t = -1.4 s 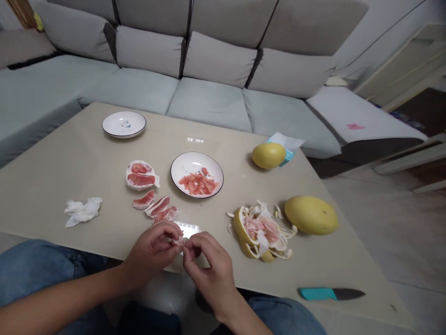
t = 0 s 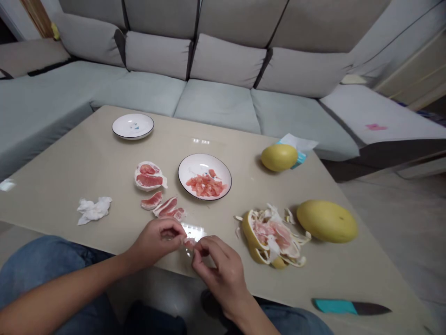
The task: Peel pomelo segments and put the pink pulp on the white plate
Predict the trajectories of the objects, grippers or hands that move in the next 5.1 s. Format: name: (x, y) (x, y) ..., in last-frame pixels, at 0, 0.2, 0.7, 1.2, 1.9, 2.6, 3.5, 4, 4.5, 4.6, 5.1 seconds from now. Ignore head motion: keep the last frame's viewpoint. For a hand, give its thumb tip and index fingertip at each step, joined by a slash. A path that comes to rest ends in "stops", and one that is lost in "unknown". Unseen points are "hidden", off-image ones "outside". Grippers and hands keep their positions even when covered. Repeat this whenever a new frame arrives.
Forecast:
small pink pomelo piece: (189, 244) (192, 246) (190, 246) (189, 243) (192, 245) (191, 237) (194, 248) (196, 252) (192, 246) (192, 246) (193, 252)
left hand: (185, 238)/(186, 241) (183, 230)/(182, 235) (187, 236)/(187, 245) (184, 228)/(180, 233) (187, 232)/(190, 228) (190, 234)/(194, 227) (195, 242)/(197, 238) (197, 247)/(201, 245) (192, 240)/(194, 238) (193, 241)/(194, 239) (196, 247)/(194, 245)
right hand: (199, 251)/(194, 255) (203, 251)/(200, 257) (199, 253)/(194, 257) (201, 250)/(199, 256) (196, 244)/(201, 249) (194, 240)/(194, 233) (201, 252)/(195, 254) (204, 254)/(200, 261) (203, 253)/(193, 242) (202, 254)/(192, 243) (199, 254)/(192, 252)

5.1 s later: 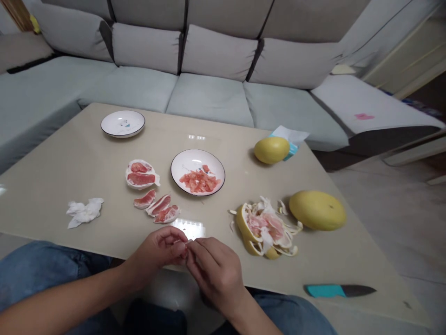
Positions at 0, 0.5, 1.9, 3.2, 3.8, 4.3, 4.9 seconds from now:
left hand: (187, 244)/(186, 242) (183, 246)/(190, 245) (183, 260)/(190, 252) (185, 263)/(188, 251) (183, 256)/(181, 243) (180, 251)/(183, 238) (182, 256)/(183, 244)
right hand: (191, 251)/(184, 250) (223, 225)/(217, 221) (192, 255)/(186, 254) (198, 248)/(194, 255) (190, 250)/(188, 247) (191, 256)/(183, 253) (193, 258)/(185, 254)

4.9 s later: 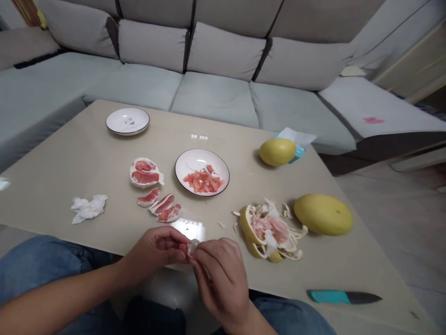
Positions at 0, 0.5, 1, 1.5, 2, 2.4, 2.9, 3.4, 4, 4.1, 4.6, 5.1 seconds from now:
left hand: (187, 256)/(187, 244) (187, 255)/(189, 252) (183, 245)/(190, 239) (188, 252)/(189, 243) (190, 256)/(193, 250) (192, 253)/(191, 245) (190, 263)/(191, 254) (189, 258)/(189, 249) (189, 253)/(188, 245) (189, 251)/(189, 244) (190, 248)/(187, 244) (188, 247)/(187, 240)
right hand: (198, 259)/(191, 255) (215, 250)/(208, 253) (230, 230)/(227, 226) (204, 251)/(196, 248) (202, 256)/(196, 256) (205, 257)/(198, 259) (192, 259)/(189, 249) (192, 259)/(188, 248) (193, 256)/(189, 248) (193, 253)/(188, 246) (195, 248)/(192, 244) (199, 244)/(193, 242)

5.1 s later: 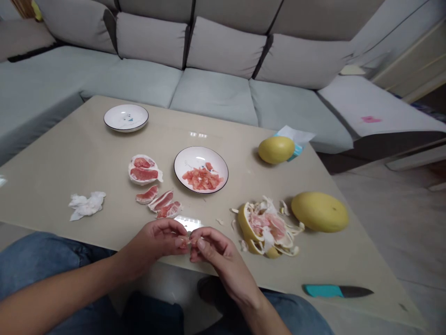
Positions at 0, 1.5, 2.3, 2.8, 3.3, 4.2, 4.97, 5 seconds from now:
small pink pomelo piece: (186, 244) (175, 234) (180, 240) (178, 240) (171, 227) (181, 235) (181, 240) (181, 240)
left hand: (186, 243)/(186, 236) (176, 229)/(177, 226) (182, 237)/(183, 234) (181, 231)/(180, 230) (174, 224)/(173, 219) (178, 237)/(183, 235) (183, 234)/(183, 232) (183, 234)/(183, 232)
right hand: (198, 240)/(191, 239) (211, 177)/(209, 176) (185, 245)/(181, 239) (198, 233)/(195, 239) (210, 177)/(205, 180) (188, 237)/(182, 237) (190, 238)/(187, 242) (190, 238)/(187, 243)

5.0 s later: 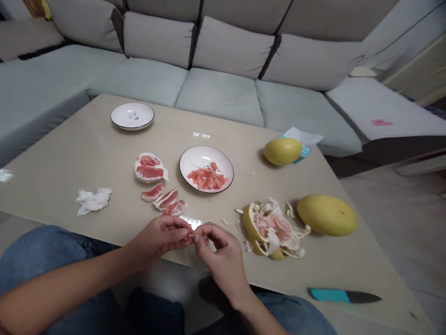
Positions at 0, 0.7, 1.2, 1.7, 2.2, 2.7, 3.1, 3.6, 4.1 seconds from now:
small pink pomelo piece: (188, 237) (187, 236) (187, 228) (189, 234) (191, 240) (191, 239) (184, 226) (208, 173) hidden
left hand: (190, 232)/(190, 230) (187, 232)/(188, 231) (185, 226)/(189, 221) (193, 238)/(191, 228) (189, 242)/(192, 239) (191, 237)/(192, 233) (186, 221)/(187, 220) (207, 175)/(214, 174) (201, 170)/(208, 167)
right hand: (196, 236)/(194, 240) (198, 240)/(198, 245) (236, 221)/(234, 227) (243, 220)/(241, 219) (195, 246)/(191, 240) (196, 240)/(193, 239) (217, 207)/(214, 206) (218, 178)/(211, 173) (233, 193)/(224, 189)

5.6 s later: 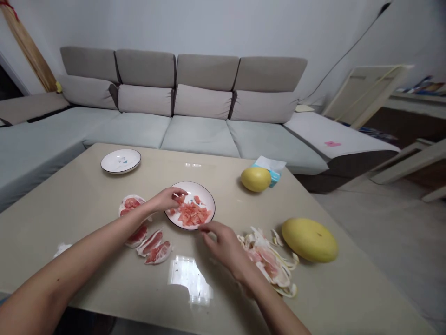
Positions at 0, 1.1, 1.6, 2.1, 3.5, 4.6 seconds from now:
pomelo segment with white membrane: (159, 253) (159, 253) (159, 253) (159, 253) (176, 274) (171, 276)
left hand: (177, 205)/(187, 195) (187, 196)/(188, 191) (174, 218)/(176, 215) (158, 243)/(159, 241) (170, 266)/(180, 277) (171, 275)/(177, 268)
right hand: (207, 232)/(198, 230) (195, 203)/(195, 199) (213, 209)/(207, 207) (194, 277)/(186, 275) (178, 279)/(181, 287) (183, 273)/(178, 273)

